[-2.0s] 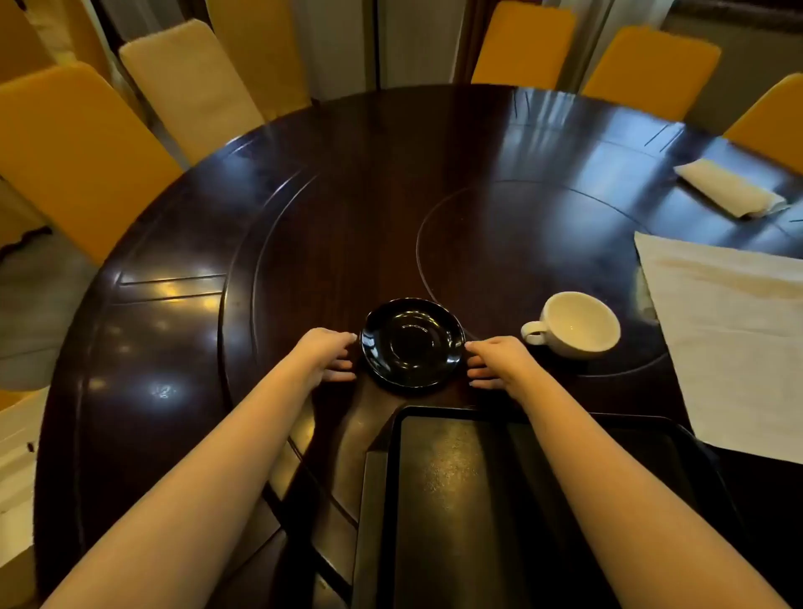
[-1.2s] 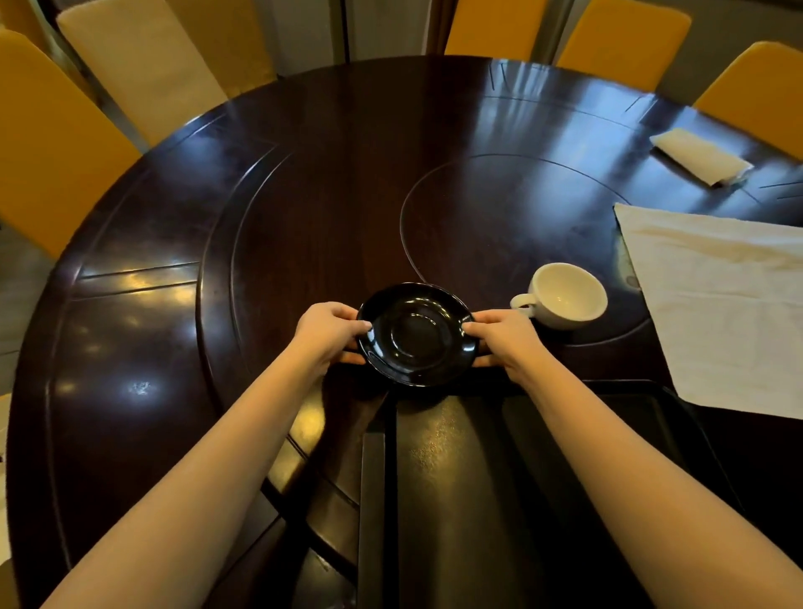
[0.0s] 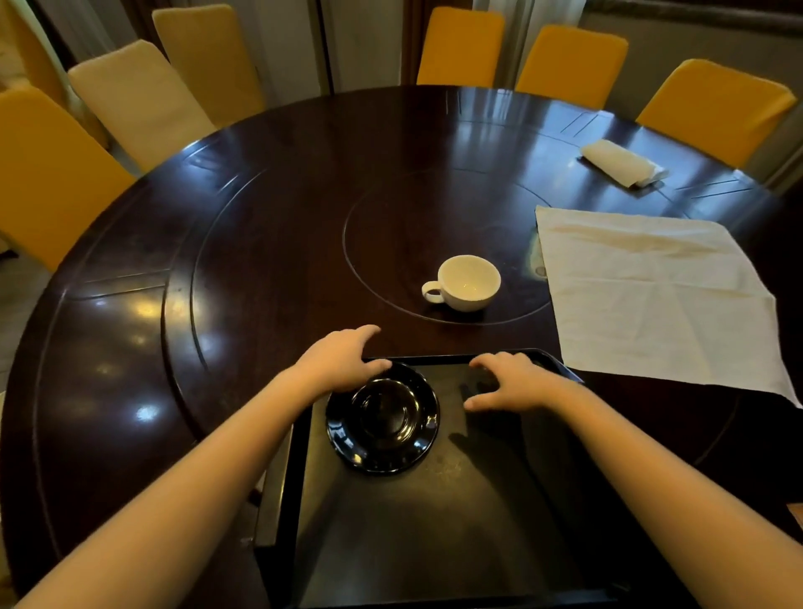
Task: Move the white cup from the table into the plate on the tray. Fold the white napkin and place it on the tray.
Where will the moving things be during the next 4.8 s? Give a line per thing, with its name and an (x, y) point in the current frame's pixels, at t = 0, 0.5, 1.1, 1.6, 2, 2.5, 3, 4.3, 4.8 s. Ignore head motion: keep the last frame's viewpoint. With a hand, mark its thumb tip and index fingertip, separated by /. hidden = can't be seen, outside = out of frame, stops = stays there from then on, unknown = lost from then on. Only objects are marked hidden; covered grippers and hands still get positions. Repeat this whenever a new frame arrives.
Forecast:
white cup: (467, 283) (467, 283) (465, 284) (466, 279) (447, 250) (390, 360) (380, 402) stops
left hand: (390, 359)/(380, 321) (440, 318)/(428, 276) (451, 306)/(451, 260) (453, 302)/(455, 257) (432, 283)/(438, 222) (377, 407)/(371, 329) (370, 446)/(359, 374) (539, 315)/(510, 271) (625, 312)/(605, 285)
right hand: (460, 400)/(469, 359) (505, 336)/(516, 289) (481, 317)/(486, 272) (475, 301)/(480, 261) (468, 279)/(472, 227) (410, 399)/(411, 332) (400, 439)/(397, 373) (587, 352)/(592, 325) (663, 321)/(674, 303)

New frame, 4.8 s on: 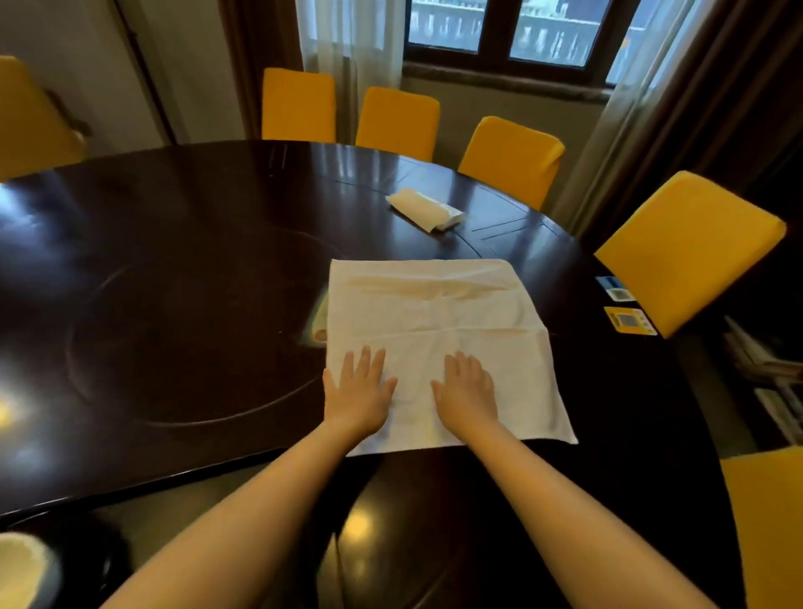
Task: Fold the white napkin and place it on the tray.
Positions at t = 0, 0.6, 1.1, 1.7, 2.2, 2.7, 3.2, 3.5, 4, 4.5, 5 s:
white cloth napkin: (439, 345) (439, 345) (446, 349) (443, 362) (428, 354) (423, 326) (406, 383) stops
left hand: (393, 374)/(378, 345) (390, 391)/(378, 356) (415, 435)/(413, 407) (351, 427)/(351, 429) (277, 384)/(290, 398) (226, 312)/(242, 305) (265, 315)/(269, 315) (291, 305)/(290, 316) (291, 313)/(284, 322) (366, 348)/(360, 325) (317, 346)/(299, 319)
right hand: (434, 377)/(449, 353) (485, 371)/(494, 347) (493, 437)/(477, 407) (550, 455)/(538, 445) (567, 406)/(565, 399) (612, 313)/(600, 318) (563, 355)/(550, 366) (538, 335)/(530, 353) (517, 325)/(522, 336) (368, 355)/(370, 329) (494, 354)/(513, 334)

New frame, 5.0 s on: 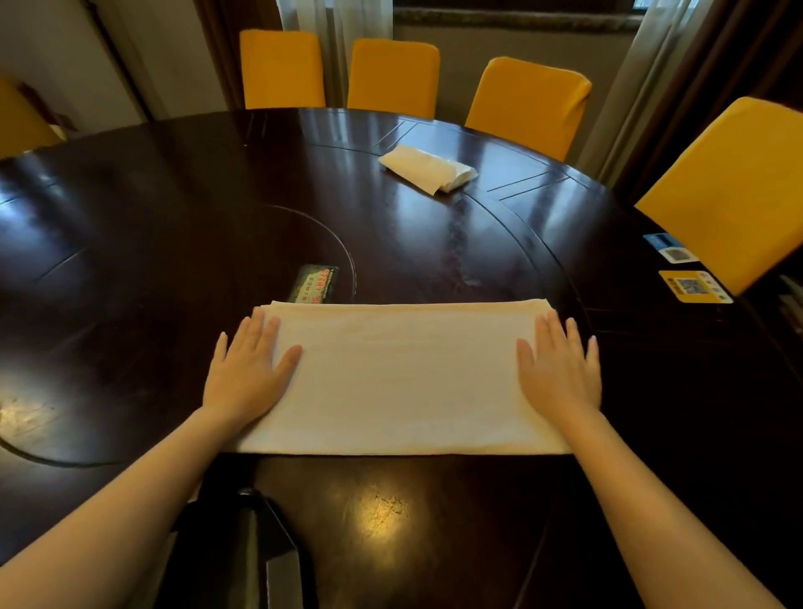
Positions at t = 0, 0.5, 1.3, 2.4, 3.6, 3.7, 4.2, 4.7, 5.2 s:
white cloth napkin: (408, 378) (405, 378) (413, 376) (383, 380) (346, 376) (338, 372) (323, 378) (328, 370) (328, 370)
left hand: (296, 344)/(273, 311) (256, 314)/(253, 300) (382, 402)/(380, 355) (535, 392)/(531, 355) (281, 364)/(269, 343) (269, 361)/(255, 338) (239, 376)/(225, 342) (296, 381)/(286, 338) (302, 385)/(277, 343)
right hand: (525, 340)/(548, 313) (567, 329)/(566, 324) (391, 390)/(400, 345) (504, 342)/(503, 330) (351, 286)/(345, 290) (346, 281)/(339, 281) (324, 285)/(315, 283) (286, 370)/(285, 328) (371, 330)/(385, 295)

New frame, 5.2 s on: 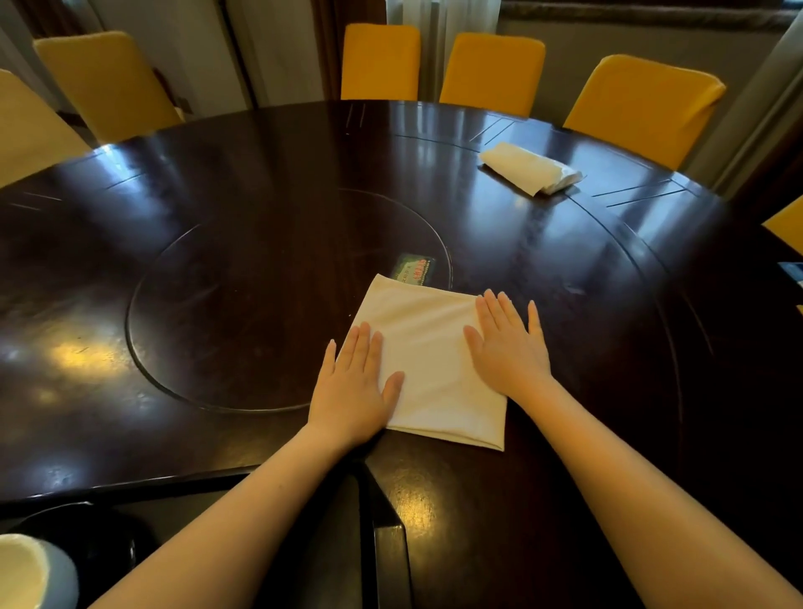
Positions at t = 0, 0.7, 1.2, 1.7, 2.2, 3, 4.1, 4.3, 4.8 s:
white cloth napkin: (427, 362) (427, 362) (424, 356) (515, 408) (541, 480) (523, 430) stops
left hand: (400, 369)/(377, 325) (407, 359)/(388, 317) (518, 413)/(472, 388) (519, 497)/(527, 472) (470, 578)/(481, 565) (425, 409)/(418, 404) (496, 426)/(465, 380) (485, 430)/(450, 384) (442, 425)/(387, 402)
right hand: (468, 325)/(483, 293) (464, 400)/(505, 351) (498, 351)/(502, 347) (639, 450)/(646, 389) (673, 546)/(659, 540) (578, 367)/(594, 379) (522, 412)/(519, 365) (551, 396)/(559, 353) (599, 396)/(621, 378)

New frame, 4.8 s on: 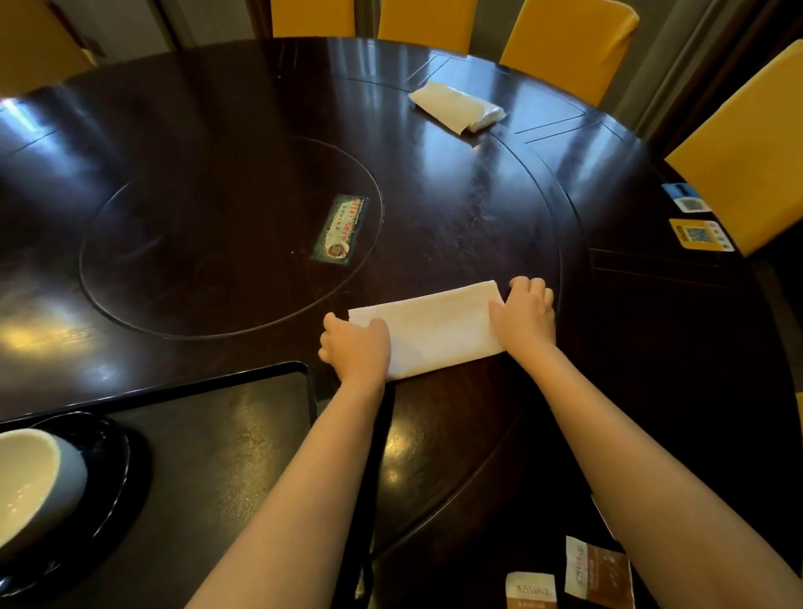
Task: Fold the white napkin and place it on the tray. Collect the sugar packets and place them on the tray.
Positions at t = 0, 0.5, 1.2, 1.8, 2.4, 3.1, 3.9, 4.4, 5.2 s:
white cloth napkin: (433, 329) (438, 333) (194, 271) (203, 552) (253, 539) (260, 543) (253, 534) stops
orange and white sugar packet: (531, 591) (531, 591) (531, 591) (531, 591) (531, 591) (531, 591) (531, 591) (533, 587) (542, 577)
orange and white sugar packet: (597, 573) (597, 573) (597, 573) (597, 573) (597, 573) (597, 573) (597, 573) (592, 567) (572, 596)
left hand: (370, 328)/(326, 317) (387, 310)/(386, 308) outside/(5, 87) outside outside outside outside/(454, 518) outside/(536, 547) (548, 592)/(574, 583)
right hand: (497, 298)/(516, 283) (493, 310)/(504, 303) (354, 292)/(308, 283) (244, 406)/(245, 405) (233, 418)/(234, 410) (248, 416)/(253, 392) (541, 605)/(541, 526) (609, 602)/(623, 554) (594, 603)/(591, 576)

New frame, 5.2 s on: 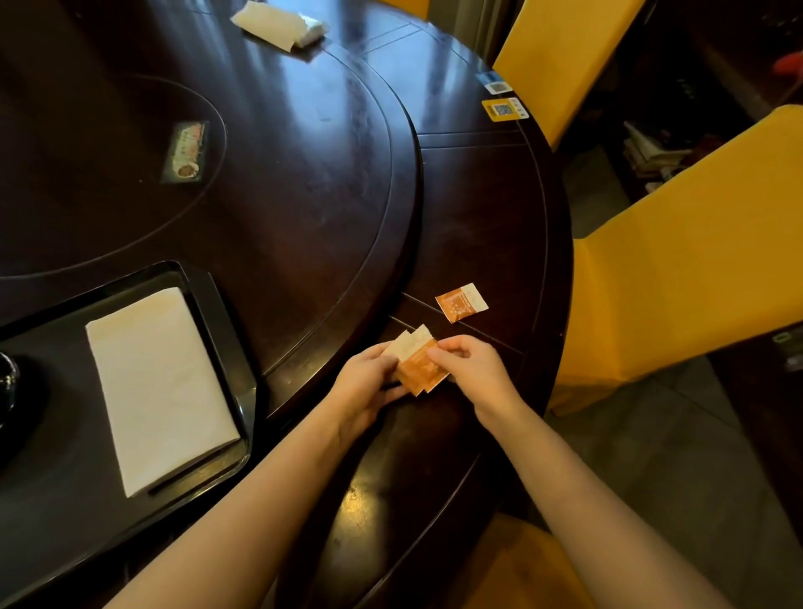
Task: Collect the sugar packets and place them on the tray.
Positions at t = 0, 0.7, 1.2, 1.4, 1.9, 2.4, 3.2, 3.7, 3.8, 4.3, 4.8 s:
orange and white sugar packet: (406, 362) (416, 342) (406, 332) (405, 328) (360, 315) (184, 399) outside outside outside stops
orange and white sugar packet: (422, 359) (422, 343) (405, 331) (402, 327) (359, 311) (196, 386) outside outside outside (1, 572) (4, 569)
orange and white sugar packet: (462, 303) (459, 303) (454, 304) (457, 302) (402, 288) (187, 371) outside outside (3, 571) (5, 568) (9, 566)
left hand: (399, 355)/(413, 342) (417, 345)/(412, 317) (401, 338)/(400, 301) (397, 334)/(396, 292) (351, 313)/(352, 291) (155, 368)/(180, 354) outside outside outside outside outside
right hand: (429, 350)/(430, 340) (463, 305)/(489, 276) (465, 307)/(473, 286) (465, 312)/(482, 280) (405, 282)/(400, 265) (147, 350)/(142, 314) outside outside outside (5, 529)/(12, 515) (34, 522)/(25, 525)

